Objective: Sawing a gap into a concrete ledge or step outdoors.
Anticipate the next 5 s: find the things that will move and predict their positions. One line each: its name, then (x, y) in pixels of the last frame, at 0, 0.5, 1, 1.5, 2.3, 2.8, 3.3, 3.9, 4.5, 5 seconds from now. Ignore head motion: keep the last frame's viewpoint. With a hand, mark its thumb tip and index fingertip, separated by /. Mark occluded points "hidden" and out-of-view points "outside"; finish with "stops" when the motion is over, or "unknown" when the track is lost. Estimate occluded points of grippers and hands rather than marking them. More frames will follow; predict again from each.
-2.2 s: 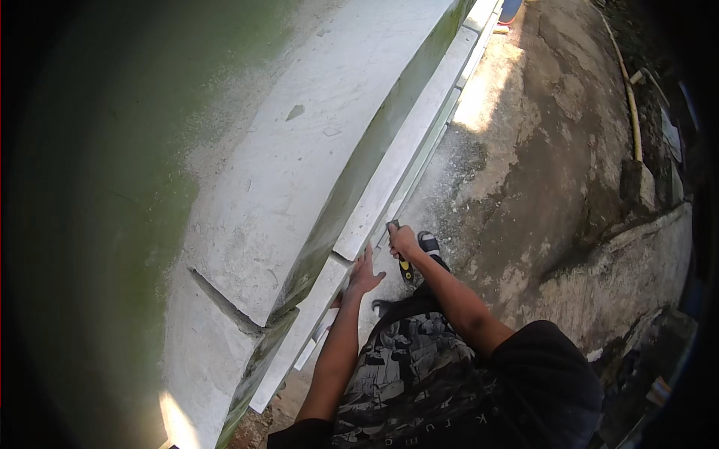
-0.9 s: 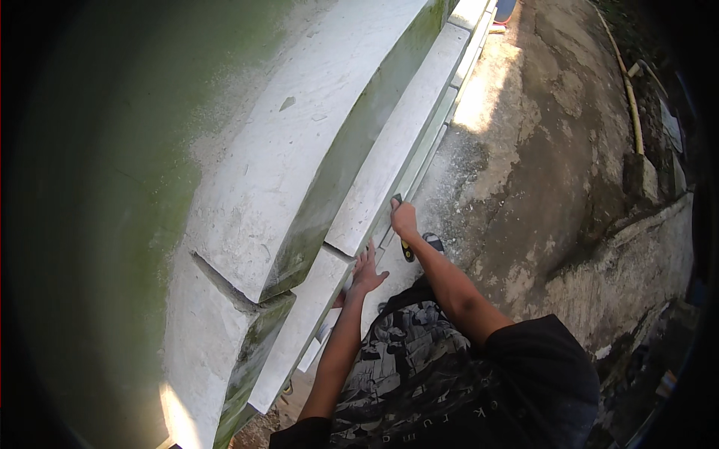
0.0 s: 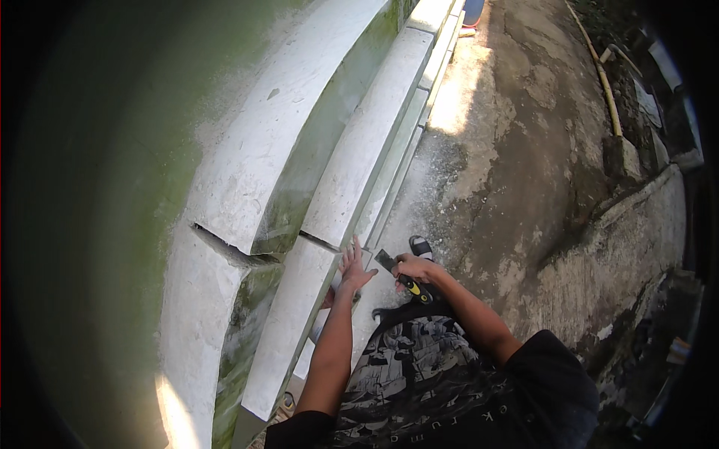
scraper with black and yellow handle: (402, 276) (434, 228) (427, 206) (457, 210) (482, 243) (493, 200) (506, 178) (503, 211) (514, 226) (494, 199)
left hand: (377, 274)/(353, 237) (384, 238)/(383, 216) (397, 232)/(386, 208) (384, 235)/(361, 220) (396, 263)/(376, 248) (419, 182)/(401, 163) (388, 203)/(367, 200) (364, 240)/(343, 242) (361, 235)/(337, 248) (368, 227)/(346, 233)
right hand: (393, 273)/(393, 272) (430, 234)/(432, 233) (424, 210)/(426, 208) (453, 212)/(454, 211) (483, 247)/(478, 247) (494, 204)/(488, 204) (506, 183)/(503, 182) (503, 220)/(498, 217) (512, 229)/(510, 229) (493, 204)/(490, 203)

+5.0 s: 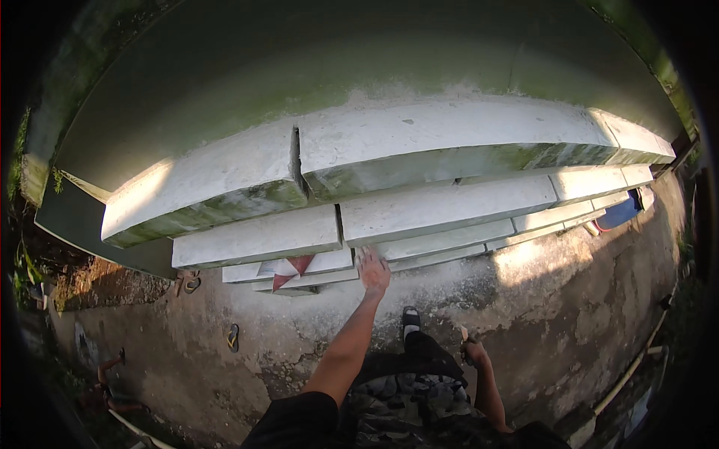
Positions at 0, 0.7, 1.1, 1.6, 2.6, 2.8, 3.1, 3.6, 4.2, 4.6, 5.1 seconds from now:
scraper with black and yellow handle: (466, 345) (470, 339) (457, 330) (409, 288) (398, 279) (395, 278) (392, 279) (396, 274) (394, 285) (393, 283) (392, 277)
left hand: (378, 259)/(363, 246) (368, 265)/(355, 250) (364, 267)/(357, 252) (354, 279)/(354, 264) (357, 269)/(348, 251) (366, 261)/(331, 251) (371, 263)/(338, 257) unknown
right hand: (462, 347)/(461, 345) (465, 336)/(463, 329) (451, 328)/(451, 317) (401, 279)/(403, 284) (394, 269)/(394, 277) (389, 265)/(390, 276) (388, 265)/(388, 278) (391, 259)/(391, 272) (388, 272)/(389, 285) (388, 268)/(388, 280) (386, 263)/(386, 274)

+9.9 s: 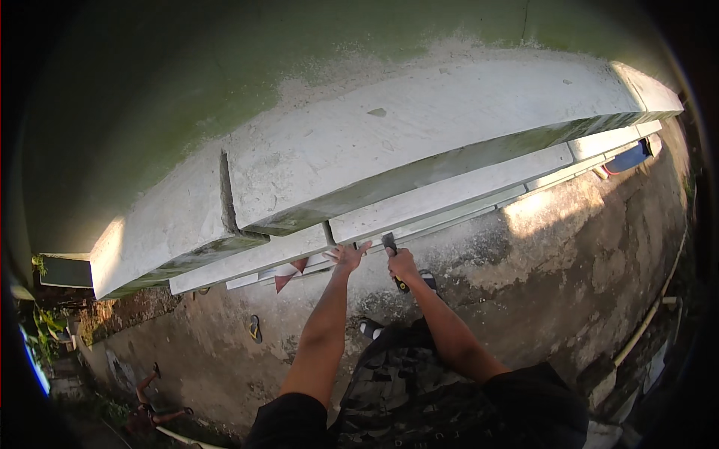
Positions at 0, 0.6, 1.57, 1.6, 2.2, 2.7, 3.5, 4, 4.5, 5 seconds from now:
scraper with black and yellow handle: (395, 262) (393, 263) (380, 261) (379, 264) (386, 250) (397, 257) (393, 253) (397, 258) (392, 247) (397, 255)
right hand: (386, 248)/(389, 261) (383, 250)/(388, 263) (374, 243)/(375, 258) (373, 246)/(374, 261) (377, 237)/(379, 251) (383, 244)/(386, 253) (380, 233)/(384, 246) (380, 239)/(387, 252) (378, 228)/(384, 242) (381, 237)/(387, 249)

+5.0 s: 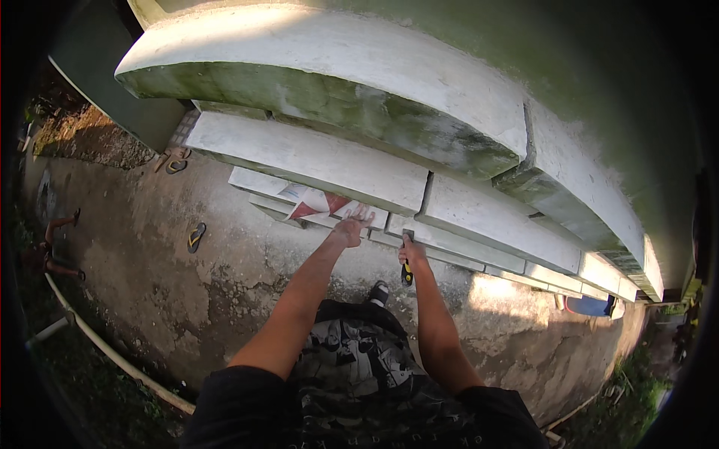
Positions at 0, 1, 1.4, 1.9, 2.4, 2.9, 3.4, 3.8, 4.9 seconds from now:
scraper with black and yellow handle: (407, 257) (405, 257) (405, 258) (402, 253) (400, 252) (397, 255) (388, 257) (400, 255) (397, 256)

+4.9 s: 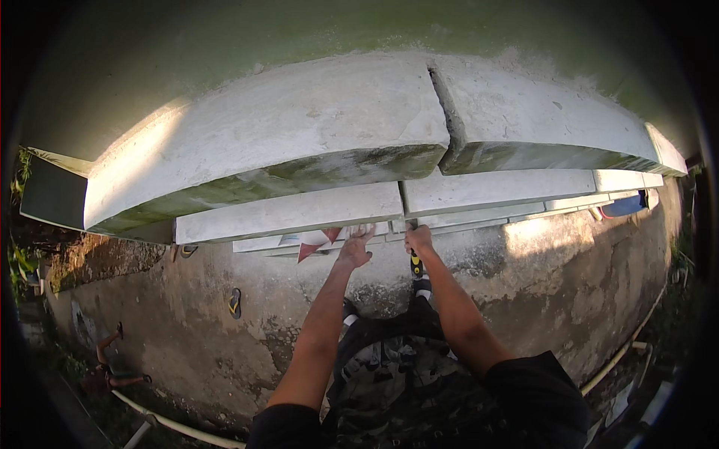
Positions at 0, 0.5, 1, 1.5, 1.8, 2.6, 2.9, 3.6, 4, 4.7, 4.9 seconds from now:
scraper with black and yellow handle: (415, 248) (416, 242) (416, 248) (419, 241) (421, 242) (416, 248) (414, 245) (409, 261) (407, 250) (427, 290) (440, 284)
right hand: (406, 226)/(408, 236) (407, 216)/(410, 227) (405, 222)/(409, 235) (406, 216)/(411, 227) (406, 218)/(411, 228) (404, 224)/(409, 237) (403, 223)/(408, 235) (394, 237)/(398, 249) (402, 230)/(405, 234) (423, 299)/(423, 298) (435, 291)/(436, 290)

